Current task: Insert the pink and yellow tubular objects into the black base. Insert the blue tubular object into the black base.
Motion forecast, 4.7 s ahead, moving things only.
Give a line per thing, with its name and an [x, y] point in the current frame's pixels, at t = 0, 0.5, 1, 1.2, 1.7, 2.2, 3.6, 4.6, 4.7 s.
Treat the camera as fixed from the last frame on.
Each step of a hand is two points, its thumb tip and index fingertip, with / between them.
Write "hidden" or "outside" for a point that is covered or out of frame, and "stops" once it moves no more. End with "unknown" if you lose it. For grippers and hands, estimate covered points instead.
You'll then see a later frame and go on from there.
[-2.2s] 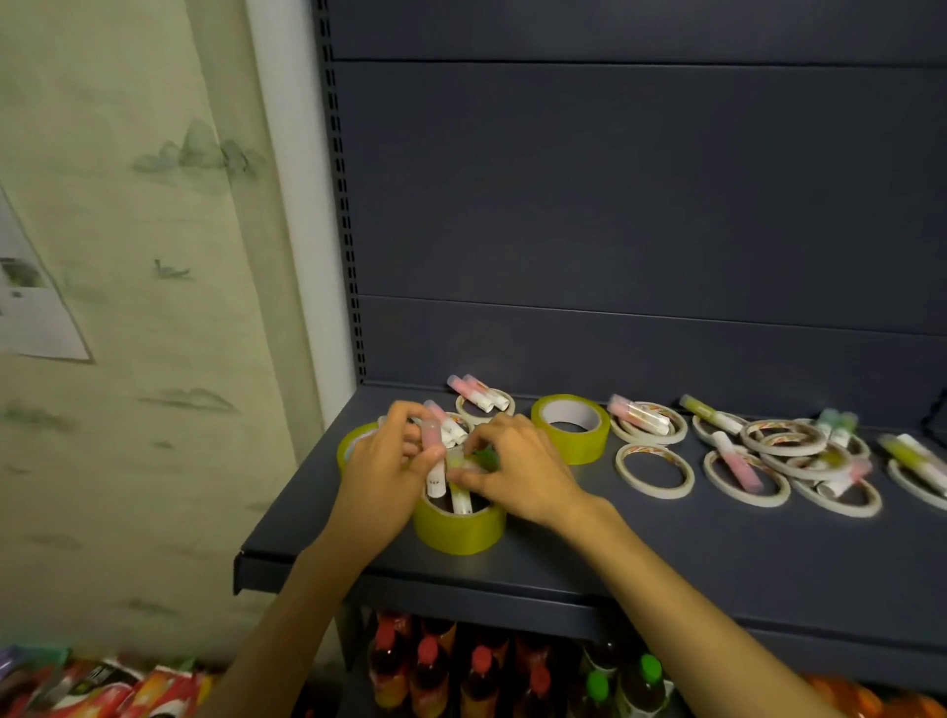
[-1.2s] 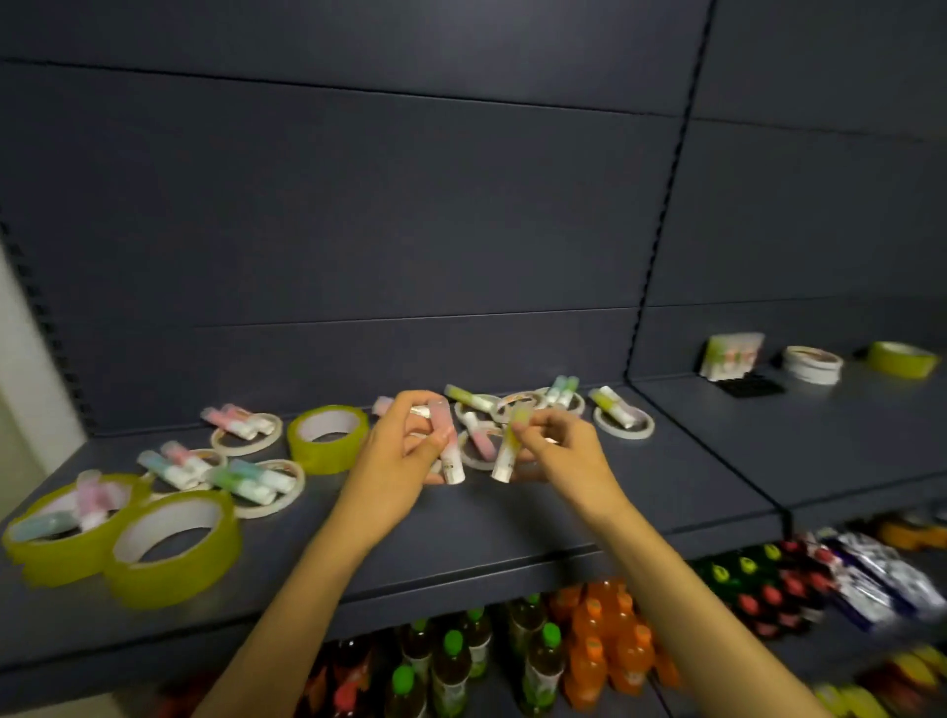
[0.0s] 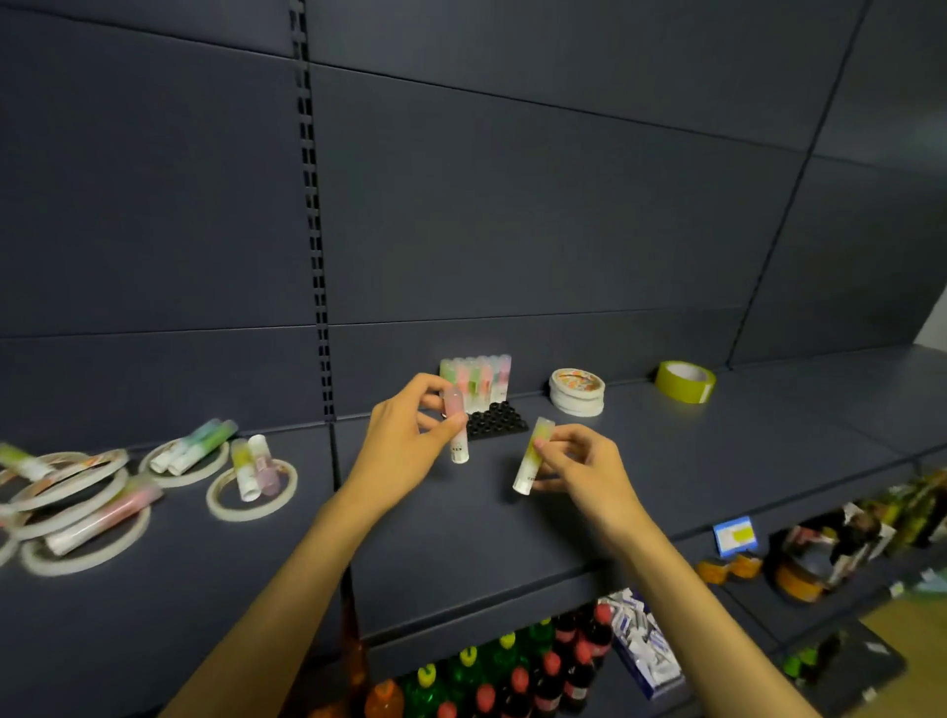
pink-capped glue stick: [456, 425] [493, 372] [527, 342] [533, 347] [525, 364] [530, 361] [517, 405] hidden hidden
yellow-capped glue stick: [533, 456] [540, 373] [531, 361] [535, 364] [535, 364] [536, 364] [526, 404] hidden hidden
left hand: [462, 416]/[457, 401] [484, 377]/[479, 355] [507, 352]/[501, 338] [516, 358]/[510, 345] [503, 369]/[496, 366] [507, 365]/[499, 371] outside outside outside
right hand: [539, 443]/[539, 447] [528, 376]/[534, 375] [507, 373]/[513, 371] [509, 380]/[514, 378] [509, 380]/[512, 380] [508, 383]/[510, 381] [69, 593]/[38, 586] outside outside

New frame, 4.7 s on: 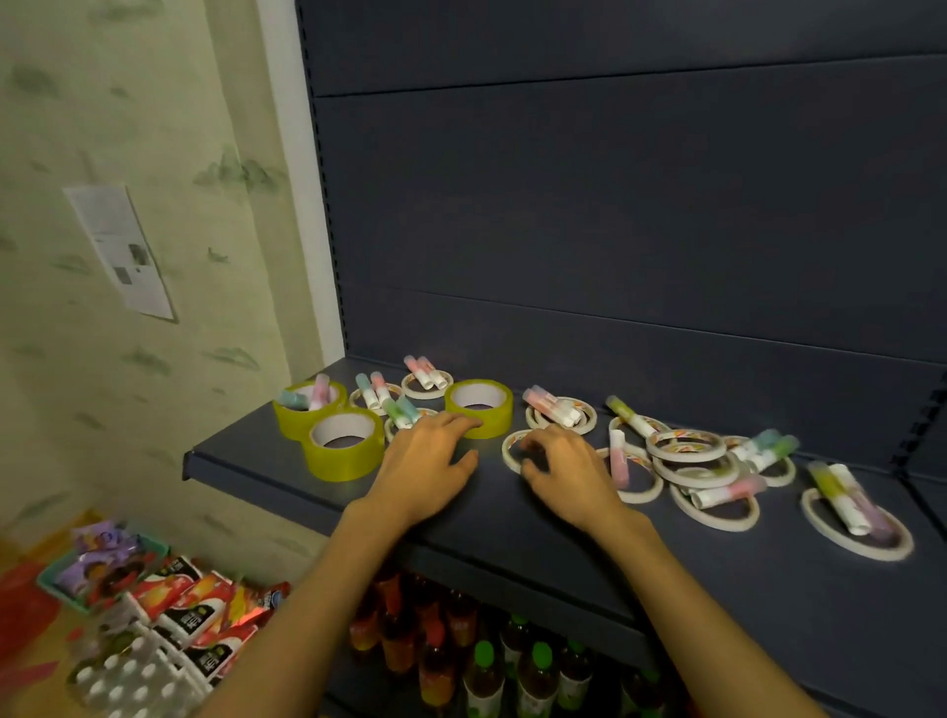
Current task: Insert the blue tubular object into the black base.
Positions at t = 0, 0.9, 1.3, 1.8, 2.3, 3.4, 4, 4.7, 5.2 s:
wide yellow tape roll: [478, 407] [482, 391] [628, 399] outside outside outside outside outside outside
thin white tape ring: [524, 452] [586, 451] [737, 498] outside outside outside outside stops
left hand: [475, 449]/[478, 416] [493, 418]/[494, 404] [640, 433]/[636, 418] outside outside outside outside outside outside
right hand: [527, 461]/[516, 453] [587, 476]/[583, 471] [732, 541]/[737, 540] outside outside outside outside outside outside

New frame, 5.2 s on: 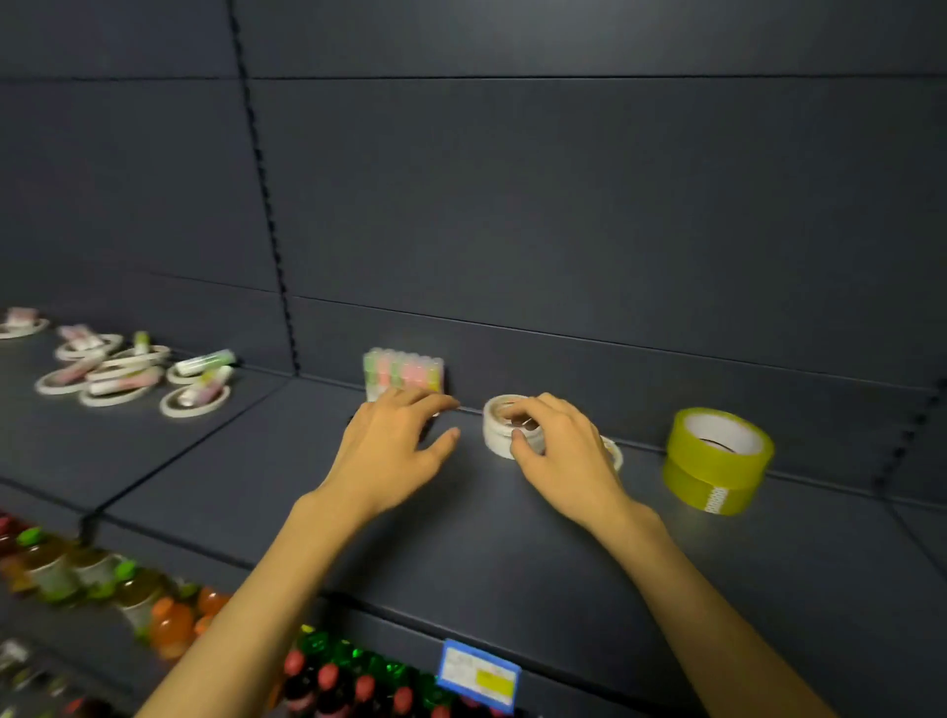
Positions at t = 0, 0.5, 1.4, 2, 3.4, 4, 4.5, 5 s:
wide yellow tape roll: outside outside outside outside outside outside [43, 394] [211, 363]
blue-capped glue stick: outside outside outside outside outside outside [70, 452] [230, 419]
left hand: [452, 431]/[454, 406] [82, 455]/[102, 414] outside outside outside outside [29, 432]/[46, 413] [207, 394]/[217, 375]
right hand: [517, 433]/[506, 419] [147, 447]/[148, 430] outside outside outside [29, 379]/[16, 373] [129, 468]/[144, 461] [283, 432]/[301, 400]

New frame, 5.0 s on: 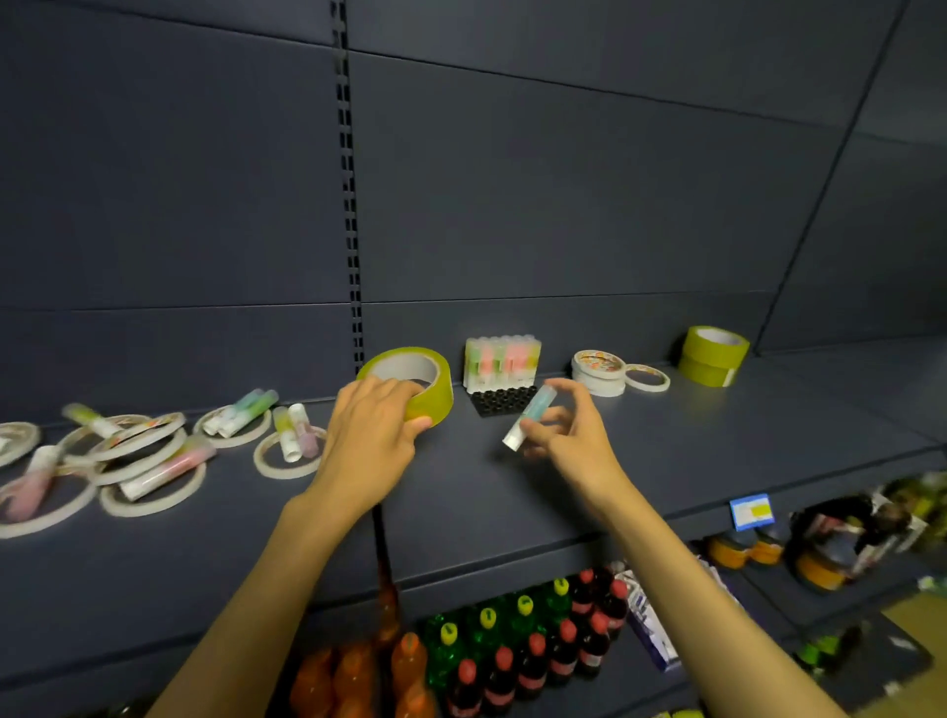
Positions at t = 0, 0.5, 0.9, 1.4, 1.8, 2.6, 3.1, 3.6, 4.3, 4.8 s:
wide yellow tape roll: [405, 385] [433, 363] [438, 360] [419, 365] [431, 340] [763, 301] [813, 337] [788, 350] [831, 346] hidden
blue-capped glue stick: [528, 417] [507, 367] [485, 368] [478, 373] stops
left hand: [424, 417]/[420, 395] [450, 388]/[443, 370] [450, 395]/[446, 379] [432, 397]/[424, 383] [440, 373]/[434, 358] [747, 331]/[734, 319] [799, 356]/[785, 347] [777, 366]/[763, 356] [655, 383]/[640, 360] [378, 526]/[356, 487]
right hand: [524, 423]/[540, 387] [508, 369]/[515, 340] [486, 369]/[487, 344] [480, 376]/[480, 356] [494, 368]/[489, 341] [769, 361]/[767, 360] [858, 376]/[855, 372] [851, 384]/[845, 381] [674, 372]/[667, 370] [417, 490]/[410, 486]

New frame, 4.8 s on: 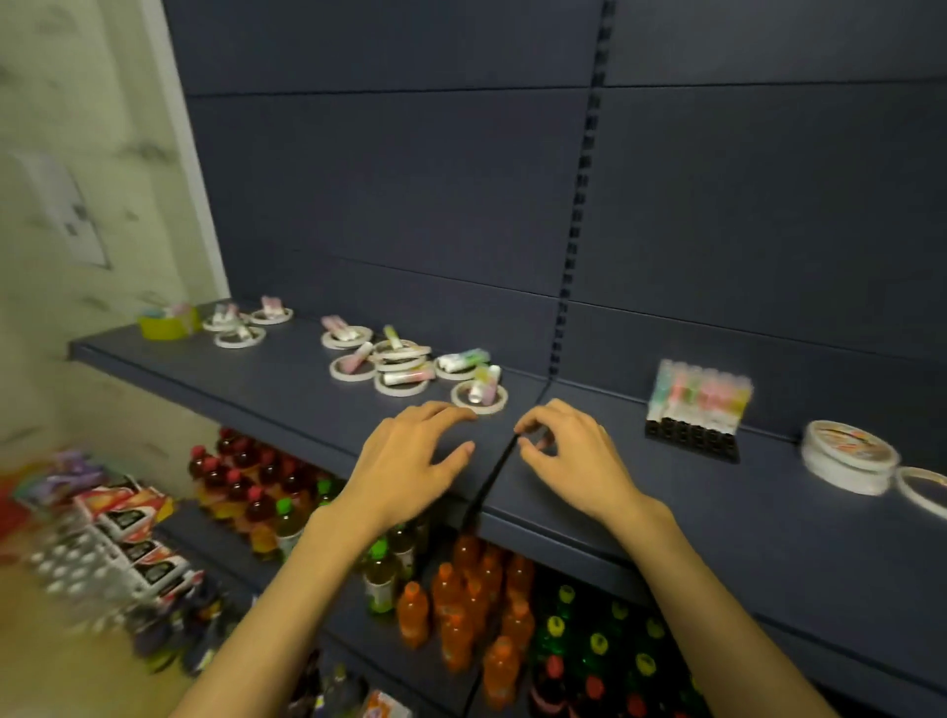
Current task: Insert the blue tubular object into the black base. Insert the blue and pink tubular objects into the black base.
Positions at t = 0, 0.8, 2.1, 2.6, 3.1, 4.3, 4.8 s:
blue-capped glue stick: hidden [112, 287] [122, 293] [98, 254] [124, 246] [461, 382] [622, 381]
pink-capped glue stick: hidden [177, 310] [177, 310] [172, 311] [200, 271] [561, 467] [697, 443]
left hand: [472, 441]/[474, 413] [238, 340]/[249, 324] [156, 309]/[148, 310] [122, 263]/[130, 264] [154, 251]/[153, 245] [496, 375]/[502, 363] [636, 378]/[642, 363]
right hand: [518, 440]/[516, 435] [279, 338]/[276, 335] [180, 305]/[182, 314] [161, 303]/[183, 318] [196, 262]/[202, 270] [565, 456]/[569, 456] [705, 434]/[706, 433]

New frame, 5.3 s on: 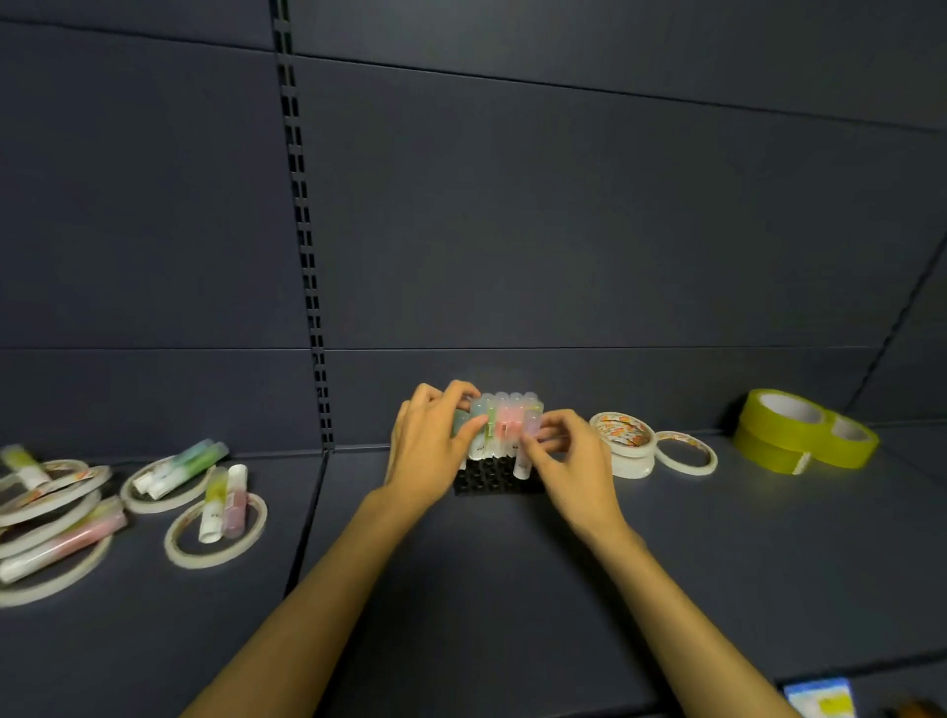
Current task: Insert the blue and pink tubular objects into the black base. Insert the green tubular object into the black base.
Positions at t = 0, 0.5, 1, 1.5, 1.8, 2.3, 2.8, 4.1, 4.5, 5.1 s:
pink-capped glue stick: [527, 446] [508, 425] [492, 437] [493, 434] [489, 440] [489, 440] hidden hidden hidden hidden
left hand: [485, 416]/[477, 397] [474, 423]/[472, 416] [459, 426]/[472, 416] [458, 437]/[468, 403] [399, 470]/[411, 440] [72, 607]/[92, 537] outside outside outside outside
right hand: [523, 434]/[535, 429] [509, 423]/[513, 402] [494, 436]/[493, 423] [499, 446]/[495, 411] [484, 454]/[475, 423] [168, 547]/[155, 525] outside outside outside outside

